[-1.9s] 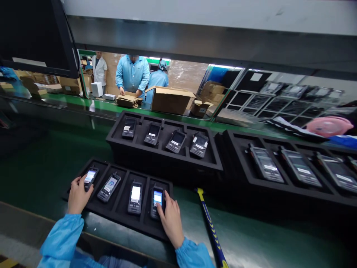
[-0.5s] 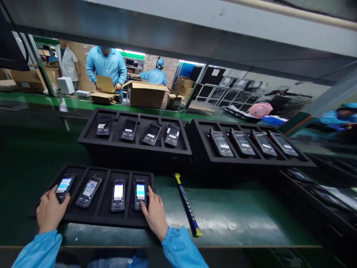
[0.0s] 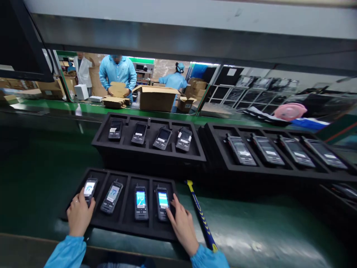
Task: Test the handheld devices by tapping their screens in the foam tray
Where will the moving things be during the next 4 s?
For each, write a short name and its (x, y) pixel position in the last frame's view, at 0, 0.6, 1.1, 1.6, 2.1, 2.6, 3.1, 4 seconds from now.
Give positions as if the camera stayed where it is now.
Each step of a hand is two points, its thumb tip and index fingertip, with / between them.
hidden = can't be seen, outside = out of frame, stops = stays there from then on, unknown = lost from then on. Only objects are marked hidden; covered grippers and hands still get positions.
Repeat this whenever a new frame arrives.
right hand: (168, 208)/(173, 195) (144, 221)/(145, 199) (143, 208)/(142, 195) (139, 218)/(142, 197) (142, 219)/(141, 204) (141, 217)/(139, 207) (141, 216)/(139, 207) (139, 202)/(142, 190)

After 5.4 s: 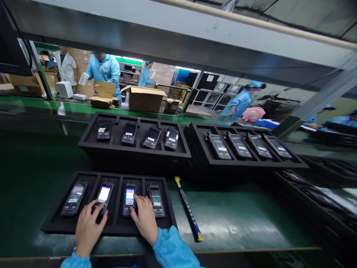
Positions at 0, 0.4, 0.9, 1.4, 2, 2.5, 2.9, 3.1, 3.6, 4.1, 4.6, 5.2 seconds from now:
right hand: (133, 208)/(132, 196) (133, 208)/(132, 196) (134, 208)/(134, 195) (134, 215)/(130, 207) (135, 213)/(130, 206) (134, 213)/(131, 203) (131, 201)/(133, 188) (132, 202)/(132, 190) (134, 203)/(133, 193) (134, 205)/(132, 195) (135, 205)/(133, 192) (135, 210)/(130, 207)

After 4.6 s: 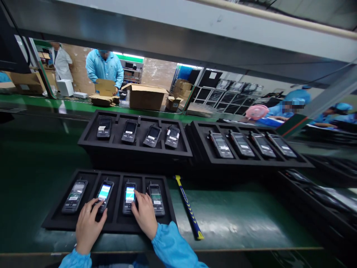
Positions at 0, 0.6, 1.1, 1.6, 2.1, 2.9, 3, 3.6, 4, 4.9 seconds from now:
right hand: (135, 203)/(133, 191) (135, 208)/(130, 205) (134, 209)/(130, 206) (134, 209)/(131, 201) (131, 199)/(133, 187) (134, 202)/(133, 192) (135, 203)/(133, 193) (137, 201)/(132, 194) (136, 201)/(133, 193) (113, 191)/(109, 182)

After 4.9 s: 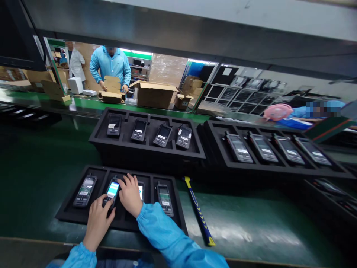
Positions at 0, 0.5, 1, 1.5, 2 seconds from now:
left hand: (112, 207)/(112, 200) (112, 207)/(112, 199) (111, 205)/(107, 195) (110, 205)/(107, 195) (75, 198)/(68, 190)
right hand: (121, 190)/(118, 180) (121, 190)/(117, 184) (123, 191)/(117, 185) (121, 194)/(114, 192) (159, 194)/(152, 185)

